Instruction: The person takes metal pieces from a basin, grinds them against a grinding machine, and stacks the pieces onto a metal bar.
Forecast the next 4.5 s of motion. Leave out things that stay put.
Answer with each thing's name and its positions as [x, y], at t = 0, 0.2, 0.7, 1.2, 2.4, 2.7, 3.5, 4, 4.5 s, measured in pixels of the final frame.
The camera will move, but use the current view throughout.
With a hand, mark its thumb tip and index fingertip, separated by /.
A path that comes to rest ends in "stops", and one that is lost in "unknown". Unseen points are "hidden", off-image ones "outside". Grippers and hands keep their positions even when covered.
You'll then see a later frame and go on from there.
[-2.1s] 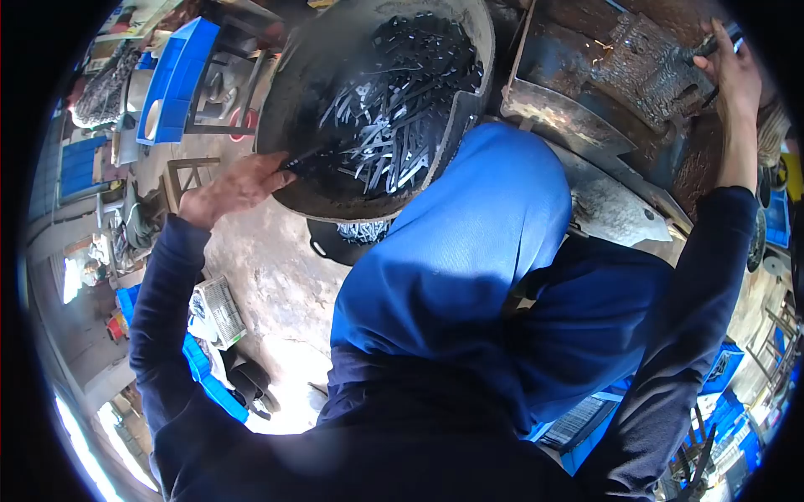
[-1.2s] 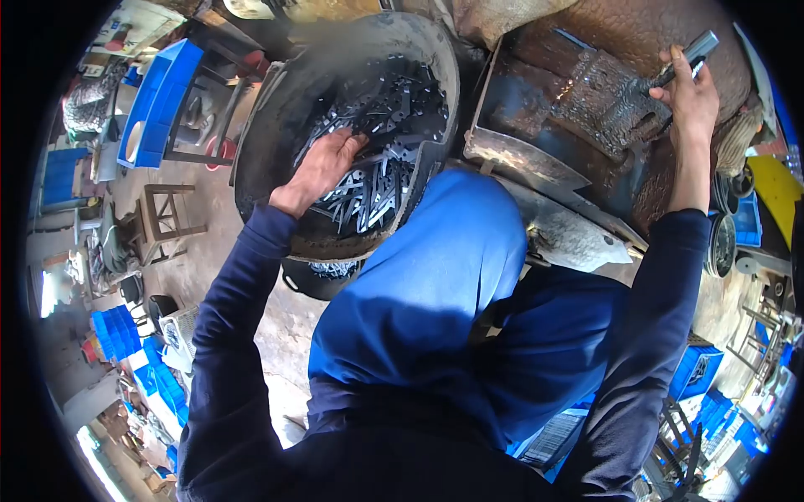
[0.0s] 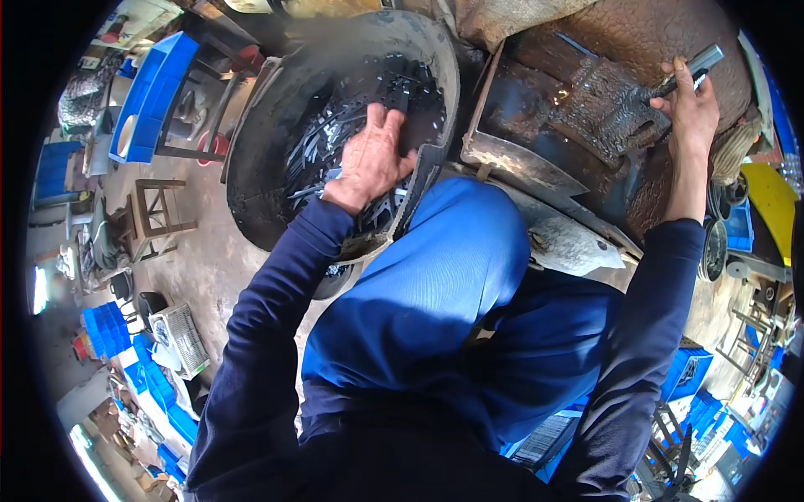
steel lever bar: [685, 73] [684, 74] [684, 74] [686, 72] [693, 69] [692, 142] [590, 270] stops
flat dark plier half: hidden hidden hidden hidden hidden hidden hidden [684, 147] [682, 177]
flat dark plier half: hidden hidden [324, 122] [609, 71] [657, 76] [649, 71] [599, 120] [666, 125] [601, 119]
notched dark plier half: [695, 83] [696, 84] [695, 83] [695, 84] [698, 84] [702, 155] [648, 233] [701, 184] [697, 196]
left hand: [416, 154]/[400, 121] [388, 139]/[375, 109] [332, 132]/[322, 117] [597, 84]/[593, 85] [660, 89]/[653, 90] [645, 86]/[636, 86] [592, 123]/[586, 118] [668, 138]/[665, 149] [595, 111]/[588, 115]
right hand: [677, 59]/[674, 61] [677, 60]/[673, 63] [678, 59]/[674, 62] [677, 60]/[675, 62] [677, 64]/[676, 65] [679, 125]/[674, 118] [627, 234]/[621, 216] [690, 160]/[683, 143] [690, 170]/[681, 159]

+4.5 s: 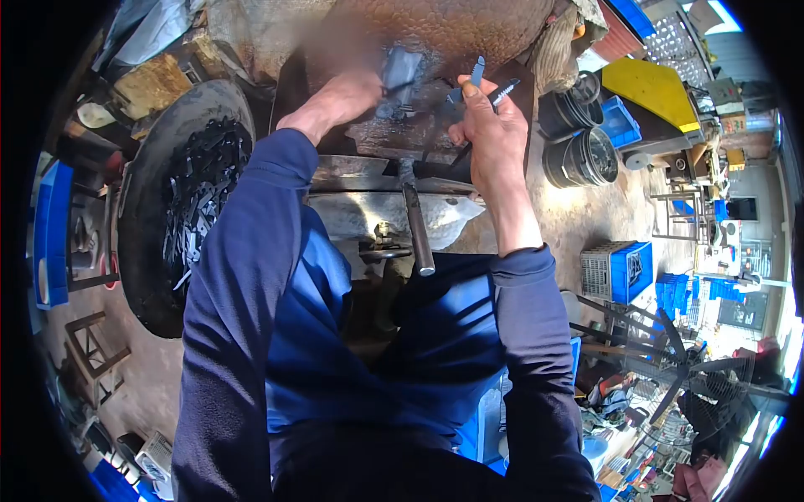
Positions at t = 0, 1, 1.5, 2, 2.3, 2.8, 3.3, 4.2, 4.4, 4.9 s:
steel lever bar: [417, 226] [417, 226] [417, 226] [418, 231] [431, 220] [460, 43] [449, 5] outside stops
flat dark plier half: [467, 95] [479, 107] [472, 102] [437, 95] [434, 94] [400, 73] [392, 67] [395, 74] [406, 75] [392, 69]
notched dark plier half: [494, 103] [514, 113] [521, 131] [503, 103] [492, 86] [472, 59] [455, 21] [442, 50] [431, 56] [421, 69]
left hand: [377, 88]/[374, 95] [372, 107]/[377, 100] [461, 99]/[465, 117] [410, 81]/[440, 122] [402, 86]/[441, 124] [393, 81]/[413, 102] [388, 72]/[405, 89] [377, 70]/[416, 83] [408, 81]/[428, 92] [390, 63]/[410, 77]
right hand: [469, 84]/[462, 81] [499, 93]/[482, 91] [498, 110]/[485, 102] [437, 248]/[407, 218] [432, 217]/[416, 191] [438, 46]/[446, 39] [434, 2]/[443, 4] [458, 53]/[444, 26] [428, 65]/[432, 44] [435, 101]/[425, 93]

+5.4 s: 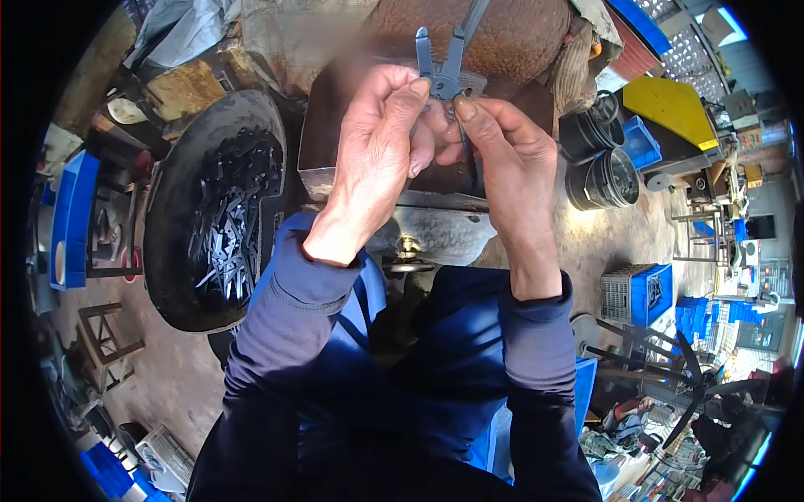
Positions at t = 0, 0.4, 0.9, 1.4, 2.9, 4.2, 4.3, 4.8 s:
flat dark plier half: [430, 85] [499, 74] [783, 349] hidden hidden [491, 125] [475, 114] [440, 82]
notched dark plier half: [451, 85] [522, 80] [764, 296] hidden [738, 437] [507, 124] [498, 116] [464, 72]
left hand: [420, 81]/[430, 86] [485, 68]/[492, 82] unknown
right hand: [464, 107]/[449, 104] [535, 111]/[509, 100] [729, 351]/[727, 311] [721, 478]/[733, 440] [694, 450]/[740, 436] [489, 172]/[497, 150] [485, 165]/[485, 141] [446, 76]/[445, 75]

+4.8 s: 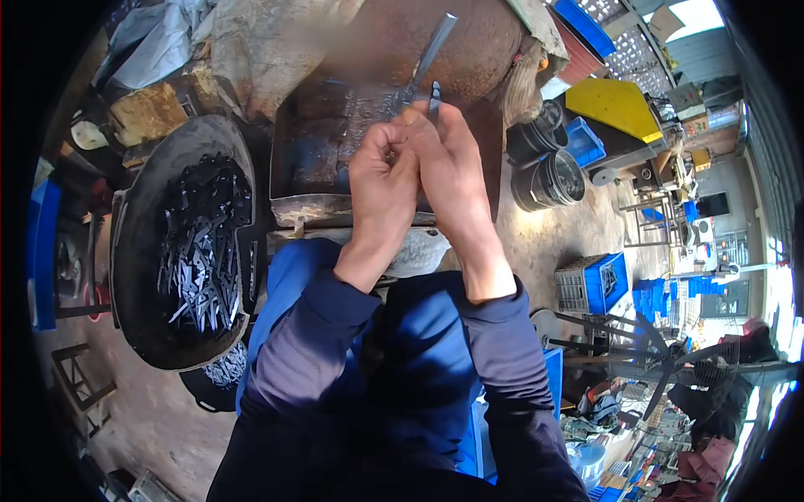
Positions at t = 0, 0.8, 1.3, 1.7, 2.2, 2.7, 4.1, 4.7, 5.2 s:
flat dark plier half: [411, 115] [386, 123] hidden hidden hidden hidden hidden hidden hidden
notched dark plier half: [433, 107] [440, 63] [447, 56] hidden hidden hidden hidden hidden hidden
left hand: [416, 135]/[418, 137] [423, 159]/[420, 142] [282, 336]/[291, 326] [396, 324]/[406, 312] [445, 358]/[454, 348] [417, 357]/[424, 345] unknown
right hand: [419, 112]/[415, 108] [419, 44]/[423, 49] [417, 49]/[424, 51] [425, 50]/[428, 51] [430, 62]/[436, 59] [418, 60]/[429, 54] unknown

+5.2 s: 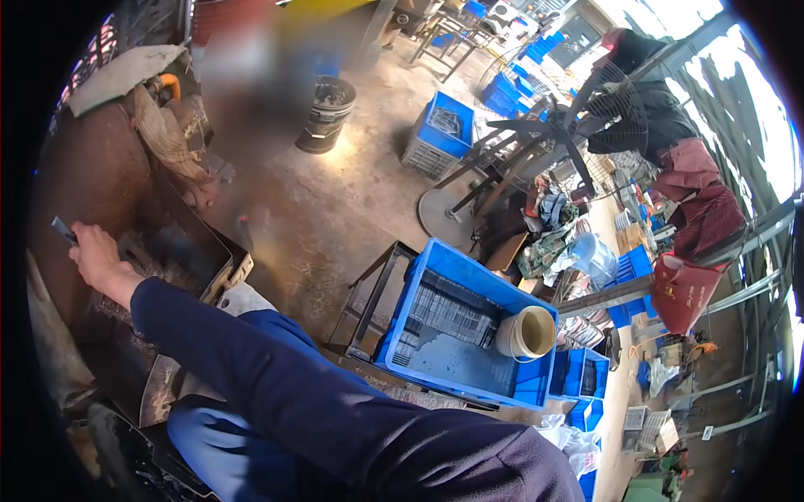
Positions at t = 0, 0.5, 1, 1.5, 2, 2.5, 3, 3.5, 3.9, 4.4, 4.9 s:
steel lever bar: [72, 238] [166, 359] [198, 375] [198, 375] [198, 375] [198, 375] [198, 375] [198, 375] [198, 377] [95, 280] [74, 244]
flat dark plier half: hidden hidden [134, 321] [134, 321] [120, 277] [129, 281] [138, 252] [182, 302] [152, 287] [117, 265] [93, 231]
notched dark plier half: hidden hidden [145, 309] [133, 258] [117, 267] [127, 269] [144, 243] [177, 313] [145, 298] [109, 278] [87, 238]
flat dark plier half: hidden hidden [94, 364] [121, 331] [100, 310] [128, 327] [128, 324] [122, 340] [119, 346] hidden hidden
left hand: outside/[167, 497] outside [100, 368]/[105, 363] [127, 339]/[127, 334] [103, 309]/[111, 302] [127, 336]/[132, 333] [125, 333]/[127, 321] [110, 342]/[113, 342] [103, 346]/[111, 350] [93, 338]/[93, 334] [75, 339]/[75, 330]
right hand: [79, 253]/[80, 238] [180, 375]/[163, 361] [148, 329]/[149, 325] [128, 277]/[129, 275] [103, 290]/[103, 283] [113, 289]/[117, 288] [126, 243]/[124, 256] [167, 328]/[160, 325] [211, 368]/[183, 377] [94, 303]/[95, 290] [73, 262]/[79, 254]

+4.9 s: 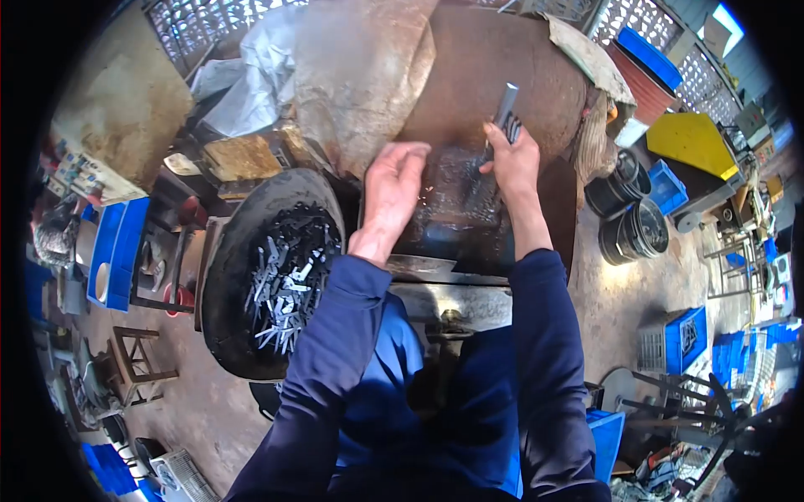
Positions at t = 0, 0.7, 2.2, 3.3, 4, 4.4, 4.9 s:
flat dark plier half: hidden hidden hidden [262, 266] [266, 260] [275, 231] [323, 253]
left hand: [420, 154]/[426, 150] [323, 405]/[378, 347] [400, 268]/[396, 269] [267, 271]/[257, 264] [265, 248]/[263, 250] [268, 225]/[267, 228] [321, 254]/[318, 253]

